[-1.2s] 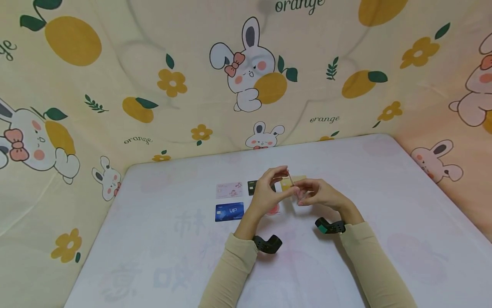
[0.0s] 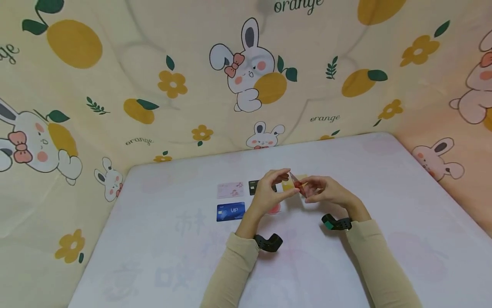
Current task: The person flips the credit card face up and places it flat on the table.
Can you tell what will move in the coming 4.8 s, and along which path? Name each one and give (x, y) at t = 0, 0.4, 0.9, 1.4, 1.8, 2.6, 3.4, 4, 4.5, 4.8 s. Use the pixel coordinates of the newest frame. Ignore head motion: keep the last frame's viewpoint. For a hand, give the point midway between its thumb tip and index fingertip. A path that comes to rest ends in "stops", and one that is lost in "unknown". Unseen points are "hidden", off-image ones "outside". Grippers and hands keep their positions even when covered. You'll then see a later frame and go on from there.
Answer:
red VIP card: (298, 185) (300, 184) (299, 184) (298, 186) (300, 188) (300, 190) (302, 193) (302, 197) stops
left hand: (298, 179) (300, 179) (296, 182) (295, 184) (293, 187) (293, 191) (294, 195) (295, 199) stops
right hand: (306, 192) (309, 191) (311, 189) (312, 190) (314, 190) (317, 191) (319, 192) (319, 196) stops

